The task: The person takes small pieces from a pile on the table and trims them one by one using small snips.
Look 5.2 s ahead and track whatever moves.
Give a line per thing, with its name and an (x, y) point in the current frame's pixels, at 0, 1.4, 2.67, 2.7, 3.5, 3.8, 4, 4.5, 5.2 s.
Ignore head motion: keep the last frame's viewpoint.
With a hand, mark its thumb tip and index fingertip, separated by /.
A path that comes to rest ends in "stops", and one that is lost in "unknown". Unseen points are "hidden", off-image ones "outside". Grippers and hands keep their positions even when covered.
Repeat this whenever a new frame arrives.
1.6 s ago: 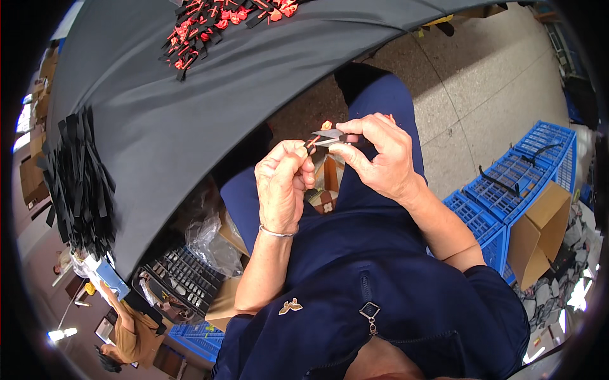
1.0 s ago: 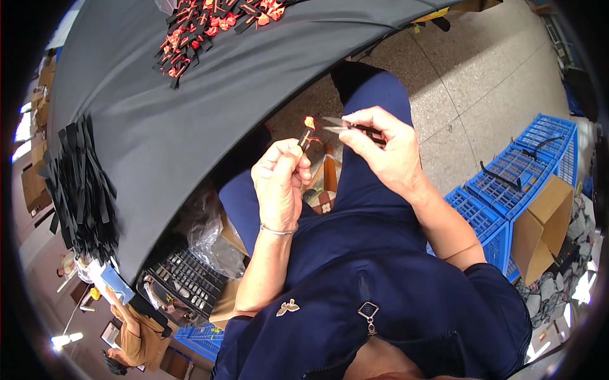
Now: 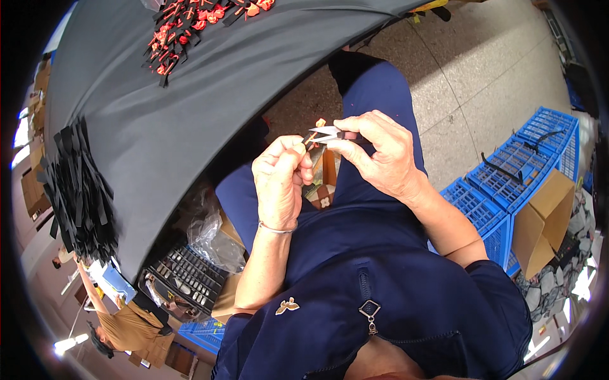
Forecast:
small metal thread snips: (338, 134) (337, 127) (342, 139) (342, 139) (343, 134) (346, 140) (342, 182) (340, 153) (326, 148)
black strap with red cord pull: hidden (317, 143) (319, 129) (320, 130) (314, 134) (213, 191) (215, 233) hidden hidden
right hand: (338, 143)/(345, 124) (320, 134)/(326, 146) (336, 142)/(348, 134) (336, 143)/(348, 135) (333, 135)/(340, 130) (333, 157)/(333, 140) (340, 198)/(333, 176) (325, 163)/(324, 157) (318, 156)/(319, 159)

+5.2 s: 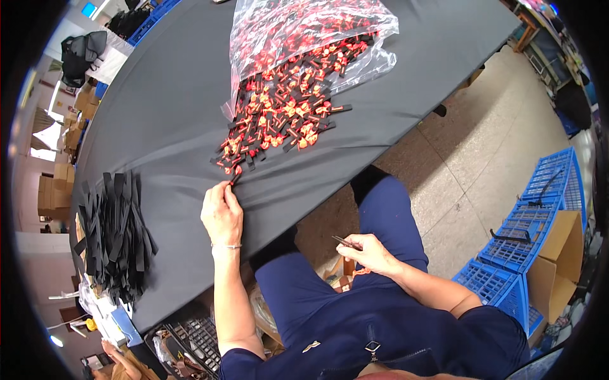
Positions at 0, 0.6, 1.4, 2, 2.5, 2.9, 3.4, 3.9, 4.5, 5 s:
small metal thread snips: (347, 243) (349, 223) (350, 229) (355, 220) (355, 225) (358, 227) (360, 225) (358, 226) (362, 224) (355, 219)
black strap with red cord pull: (234, 178) (314, 222) (330, 224) (333, 225) (337, 224) (340, 223) (340, 223) (343, 223) (333, 227) (343, 240)
left hand: (229, 187)/(226, 181) (307, 235)/(310, 225) (322, 238)/(330, 232) (325, 238)/(333, 231) (328, 235)/(336, 231) (334, 233)/(340, 230) (333, 233)/(340, 230) (335, 234)/(341, 230) (326, 238)/(333, 232) (336, 250)/(332, 238)
right hand: (341, 250)/(341, 252) (342, 235)/(346, 210) (351, 236)/(357, 222) (353, 228)/(359, 216) (356, 232)/(361, 216) (354, 236)/(356, 224) (360, 233)/(364, 216) (357, 234)/(361, 219) (360, 230)/(364, 216) (343, 225)/(342, 214)

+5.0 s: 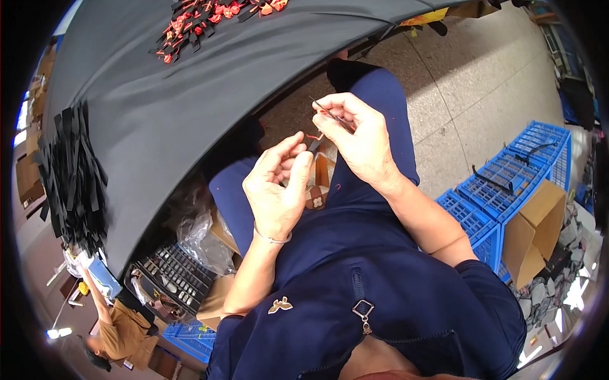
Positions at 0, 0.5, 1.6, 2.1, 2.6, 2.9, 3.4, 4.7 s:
small metal thread snips: (333, 116) (357, 123) (342, 135) (332, 143) (356, 114) (340, 119) (339, 125) (325, 106)
black strap with red cord pull: (317, 141) (310, 132) (313, 128) (314, 139) (209, 182) (211, 236) hidden hidden
bunch of red cord scraps: hidden hidden hidden hidden (350, 139) (339, 143) (330, 146) hidden
left hand: (306, 154)/(302, 139) (304, 145)/(307, 141) (305, 138)/(308, 134) (303, 145)/(308, 144) (204, 196)/(206, 191) (211, 242)/(211, 239) (175, 217)/(173, 208) (222, 109)/(220, 96)
right hand: (317, 122)/(317, 109) (327, 128)/(330, 110) (336, 144)/(344, 132) (330, 143)/(339, 138) (353, 122)/(353, 114) (342, 125)/(340, 119) (330, 129)/(329, 122) (315, 116)/(320, 103)

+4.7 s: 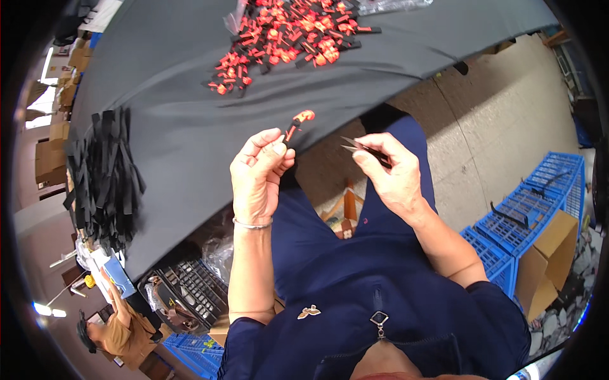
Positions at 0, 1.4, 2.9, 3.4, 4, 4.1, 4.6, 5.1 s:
small metal thread snips: (365, 149) (369, 170) (371, 158) (389, 152) (383, 174) (381, 191) (372, 161) (374, 161)
black strap with red cord pull: (294, 127) (354, 163) (359, 181) (351, 167) (356, 176) (346, 162) (347, 159) (351, 166)
bunch of red cord scraps: hidden hidden (375, 190) (380, 179) (361, 196) hidden hidden hidden
left hand: (277, 144)/(274, 131) (337, 174)/(332, 162) (349, 191)/(352, 186) (345, 183)/(349, 181) (346, 176)/(344, 172) (337, 172)/(336, 170) (339, 173)/(343, 169) (340, 176)/(346, 173)
right hand: (356, 158)/(361, 147) (365, 178)/(375, 166) (360, 165)/(355, 161) (367, 166)/(371, 147) (364, 181)/(368, 185) (361, 191)/(367, 190) (369, 168)/(376, 153) (369, 163)/(375, 158)

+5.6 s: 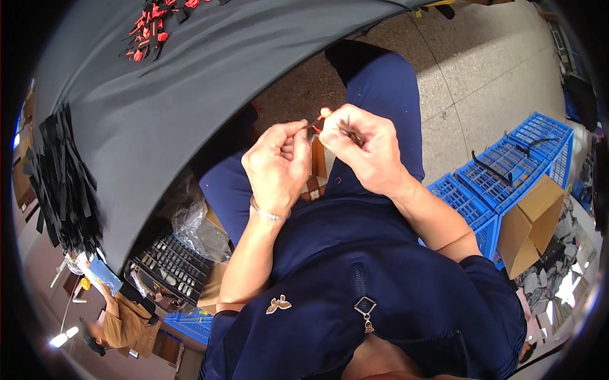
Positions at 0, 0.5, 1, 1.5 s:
small metal thread snips: (351, 133) (334, 115) (331, 115) (333, 128)
black strap with red cord pull: (316, 124) (298, 112) (304, 115) hidden
left hand: (301, 132)/(302, 123) (288, 132)/(298, 124) (295, 134)/(304, 125) unknown
right hand: (326, 136)/(331, 138) (327, 125)/(340, 108) (328, 124)/(336, 114) (332, 138)/(341, 121)

